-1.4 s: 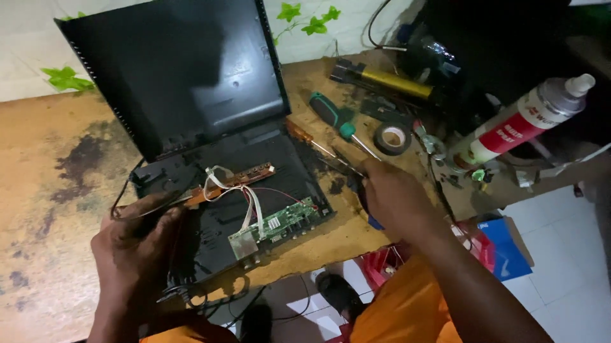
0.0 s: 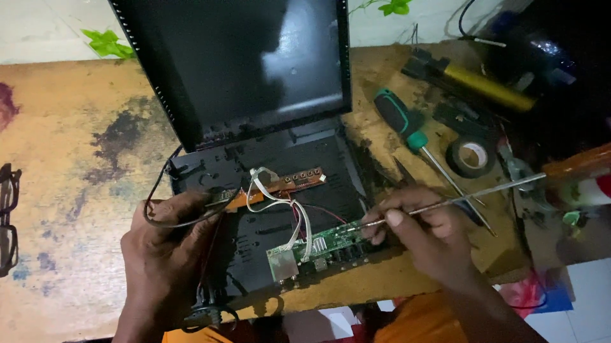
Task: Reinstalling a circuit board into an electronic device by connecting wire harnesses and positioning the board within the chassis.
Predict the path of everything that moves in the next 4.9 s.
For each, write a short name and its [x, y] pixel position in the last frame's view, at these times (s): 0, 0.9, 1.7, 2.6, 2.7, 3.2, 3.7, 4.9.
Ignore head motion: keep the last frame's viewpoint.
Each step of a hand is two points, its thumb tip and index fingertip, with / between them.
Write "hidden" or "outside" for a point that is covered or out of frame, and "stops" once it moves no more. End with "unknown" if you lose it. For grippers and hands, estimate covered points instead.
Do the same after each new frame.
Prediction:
long orange-handled screwdriver: [511, 184] [507, 195] [501, 178] [504, 158] [499, 158] [495, 153] [527, 177] [411, 296]
left hand: [214, 216]/[208, 198] [215, 216]/[208, 198] [217, 215]/[208, 197] [221, 217]/[209, 193] [220, 217]/[208, 195] [219, 214]/[209, 196] [211, 216]/[210, 199] [263, 294]/[271, 254]
right hand: [389, 216]/[378, 212] [380, 221]/[368, 217] [382, 215]/[375, 209] [400, 206]/[395, 203] [395, 209]/[389, 205] [393, 208]/[386, 206] [412, 205]/[400, 198] [377, 259]/[365, 226]

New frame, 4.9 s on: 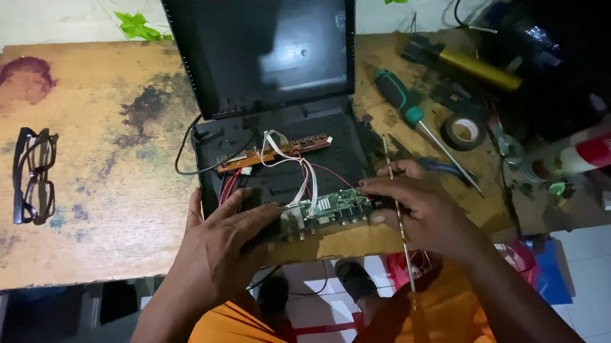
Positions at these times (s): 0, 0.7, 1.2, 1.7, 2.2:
left hand: [272, 243]/[280, 211] [276, 241]/[286, 203] [314, 234]/[290, 226] [291, 240]/[285, 214] [283, 241]/[290, 208]

